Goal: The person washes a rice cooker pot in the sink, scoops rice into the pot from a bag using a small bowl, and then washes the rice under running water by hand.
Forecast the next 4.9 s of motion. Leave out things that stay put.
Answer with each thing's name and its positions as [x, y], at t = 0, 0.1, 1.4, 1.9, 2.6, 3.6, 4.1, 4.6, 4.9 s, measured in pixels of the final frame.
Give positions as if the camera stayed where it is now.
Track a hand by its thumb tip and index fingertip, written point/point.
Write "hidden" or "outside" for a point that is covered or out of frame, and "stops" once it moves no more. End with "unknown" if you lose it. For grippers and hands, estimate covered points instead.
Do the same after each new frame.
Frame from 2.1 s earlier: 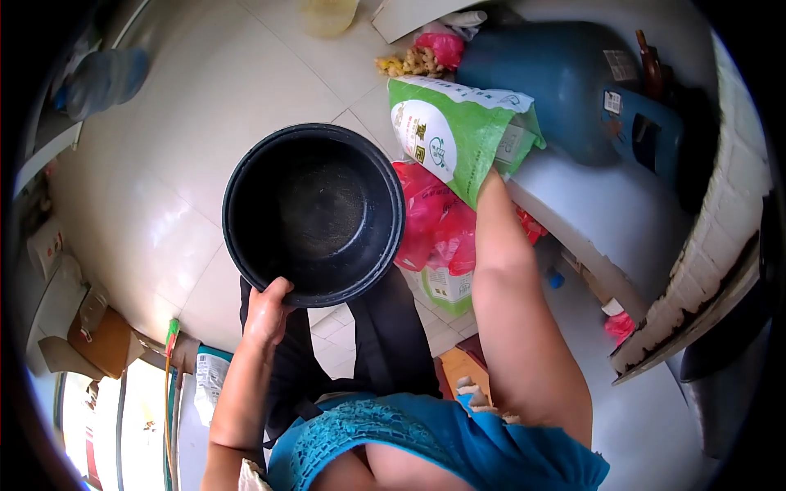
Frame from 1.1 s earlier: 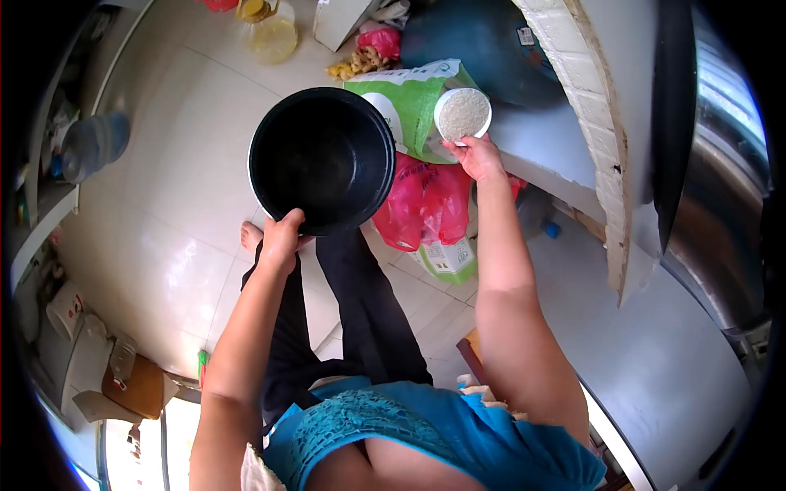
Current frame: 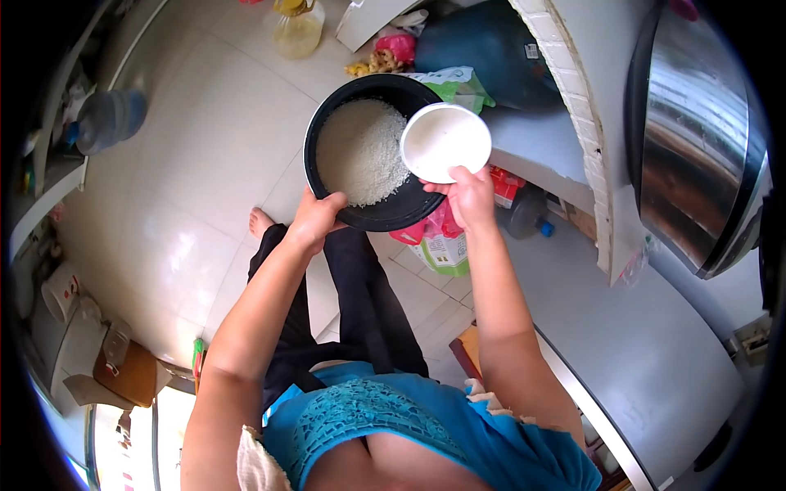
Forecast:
black rice cooker pot: [375, 152] [377, 151] [336, 167] [341, 160] [327, 165] [333, 176] [332, 175] [337, 168] [339, 163]
small white bowl: [445, 144] [467, 140] [455, 113] [466, 123] [351, 177] hidden hidden [464, 121] [457, 138]
left hand: [344, 195]/[341, 191] [342, 191]/[339, 190] [307, 213]/[308, 207] [315, 205]/[306, 197] [303, 219]/[299, 202] [306, 217]/[307, 213] [305, 218]/[305, 212] [305, 211]/[307, 208] [310, 203]/[304, 196]
right hand: [452, 168]/[453, 136] [467, 166]/[464, 141] [447, 129]/[448, 115] [467, 141]/[471, 123] [379, 180]/[375, 161] [445, 109]/[449, 98] [449, 132]/[451, 118] [456, 138]/[459, 124] [459, 160]/[472, 129]

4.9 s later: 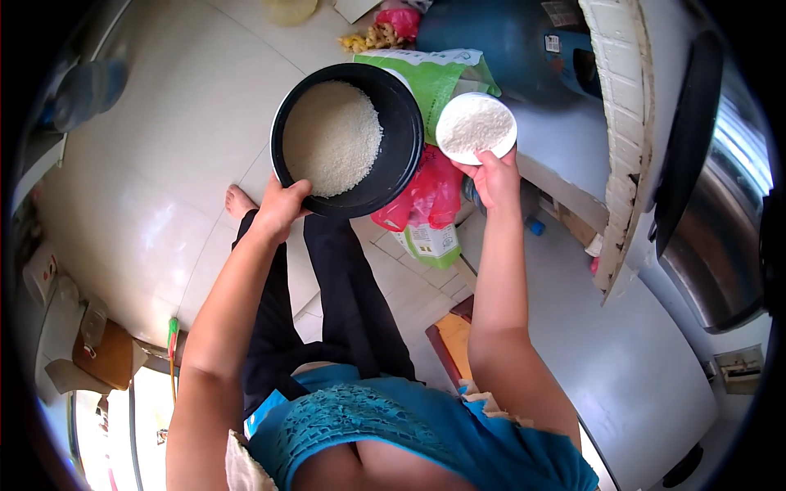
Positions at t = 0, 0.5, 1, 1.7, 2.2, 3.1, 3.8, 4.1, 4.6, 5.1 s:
black rice cooker pot: [346, 140] [354, 161] [342, 166] [224, 312] [107, 448] hidden hidden hidden hidden hidden
small white bowl: [476, 128] [434, 157] [488, 119] hidden hidden hidden hidden hidden hidden hidden
left hand: [311, 181]/[304, 172] [313, 208]/[302, 180] [306, 212]/[297, 196] [229, 370]/[219, 330] [145, 462]/[140, 451] unknown
right hand: [476, 151]/[492, 120] [446, 184]/[456, 140] [490, 140]/[498, 124] outside unknown

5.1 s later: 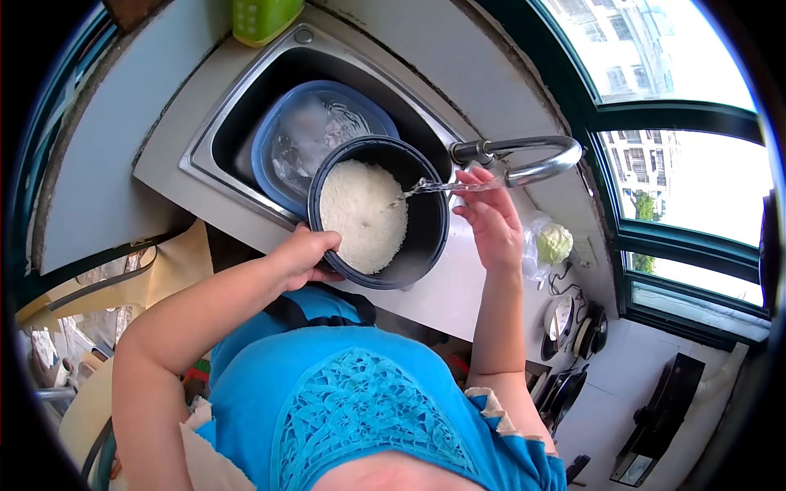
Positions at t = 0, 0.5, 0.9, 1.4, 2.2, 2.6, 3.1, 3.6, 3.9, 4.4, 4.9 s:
black rice cooker pot: [378, 212] [378, 220] [378, 221] [382, 226] [381, 225] [381, 227] [380, 222] [383, 234] [385, 238] [383, 232] [382, 229]
left hand: [338, 245]/[340, 230] [345, 253]/[329, 233] [339, 252]/[334, 230] [341, 254]/[340, 232] [337, 256]/[331, 228] [342, 256]/[330, 234] [340, 251]/[341, 234] [344, 263]/[343, 239] stops
right hand: [476, 208]/[474, 171] [352, 233]/[342, 205] [380, 235]/[382, 208] [338, 241]/[329, 235] [359, 216]/[352, 195] [372, 210]/[364, 198] [384, 244]/[366, 227] [349, 242]/[338, 214] [348, 263]/[335, 234] [366, 204]/[358, 190] [392, 198]/[399, 178]

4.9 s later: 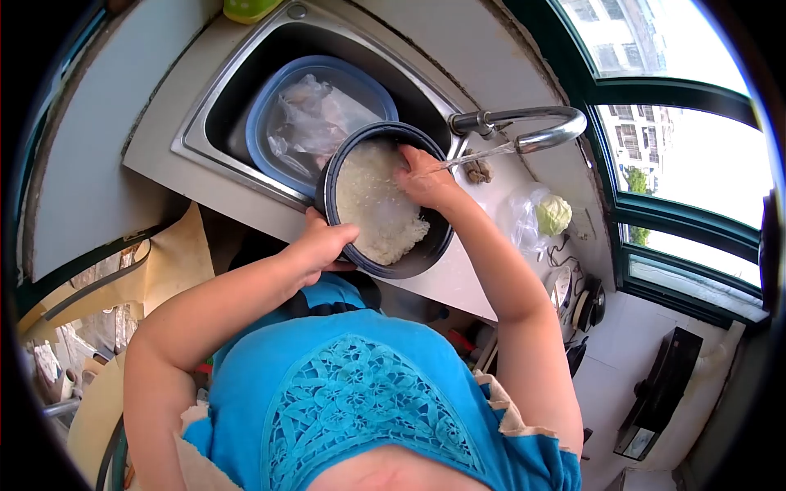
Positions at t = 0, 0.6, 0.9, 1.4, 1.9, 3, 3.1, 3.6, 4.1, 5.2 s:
left hand: [354, 232]/[337, 210] [359, 236]/[348, 214] [353, 236]/[344, 212] [352, 240]/[339, 212] [358, 236]/[340, 212] [358, 239]/[344, 213] [358, 239]/[347, 213] [355, 242]/[340, 213] [352, 243]/[334, 214] [357, 247]/[336, 218]
right hand: [396, 169]/[401, 148] [389, 219]/[380, 187] [375, 212]/[371, 182] [346, 227]/[333, 215] [366, 227]/[370, 208] [342, 188]/[351, 166] [333, 208]/[335, 190] [394, 178]/[399, 157] [333, 201]/[327, 200] [383, 180]/[373, 166]

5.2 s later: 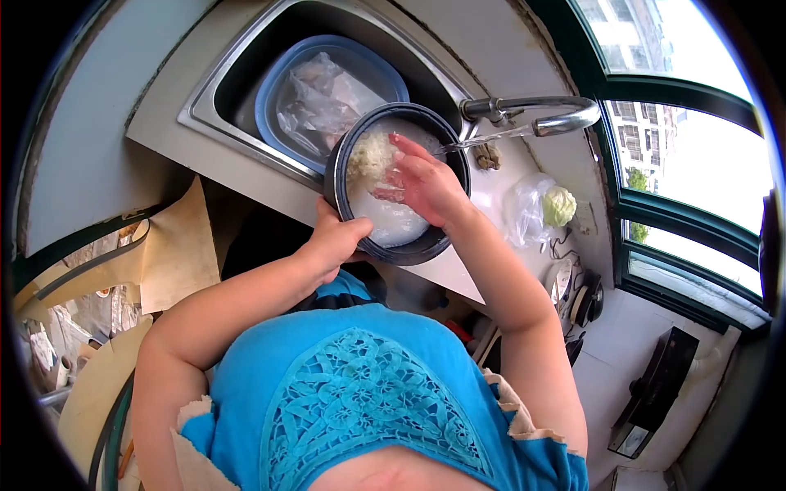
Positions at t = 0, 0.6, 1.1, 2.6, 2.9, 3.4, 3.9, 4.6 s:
black rice cooker pot: [400, 184] [401, 179] [405, 177] [381, 172] [332, 165] [302, 168] [351, 158] [384, 151]
blue plastic basin with bagged meat: [329, 99] [329, 99] [329, 99] [329, 99] [361, 88] [389, 93] [537, 125] [537, 125]
left hand: [371, 223]/[348, 194] [373, 220]/[351, 193] [380, 215]/[356, 196] [349, 217]/[344, 202] [290, 224]/[291, 204] [262, 229]/[267, 207] [291, 199]/[294, 197] [337, 170]/[328, 106]
right hand: [400, 156]/[388, 143] [371, 141]/[356, 153] [432, 135]/[423, 151] [459, 143]/[452, 134] [399, 133]/[381, 136] [398, 130]/[377, 129] [425, 125]/[409, 111] [445, 146]/[434, 126]

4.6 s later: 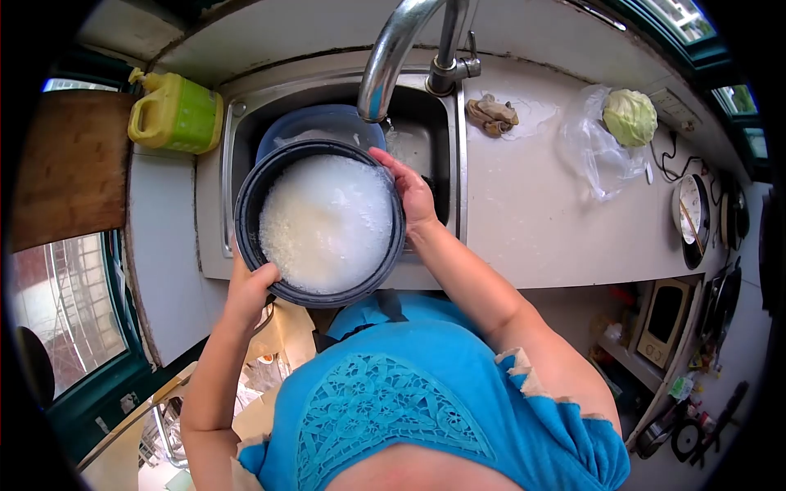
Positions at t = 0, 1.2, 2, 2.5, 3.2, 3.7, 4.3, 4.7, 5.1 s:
black rice cooker pot: [319, 222] [331, 219] [335, 221] [338, 222] [341, 217] [343, 215] [345, 215] [347, 214] [349, 220]
left hand: [274, 272]/[259, 223] [286, 258]/[264, 193] [302, 245]/[271, 191] [309, 236]/[273, 185] [305, 219]/[270, 174] [310, 207]/[270, 172] [317, 203]/[273, 169] [319, 198]/[277, 166] [304, 240]/[277, 208]
right hand: [394, 162]/[372, 152] [405, 161]/[385, 152] [407, 164]/[383, 155] [404, 166]/[383, 156] [404, 164]/[382, 155] [406, 163]/[381, 158] [403, 167]/[381, 161] [405, 168]/[382, 163] [416, 147]/[394, 148]

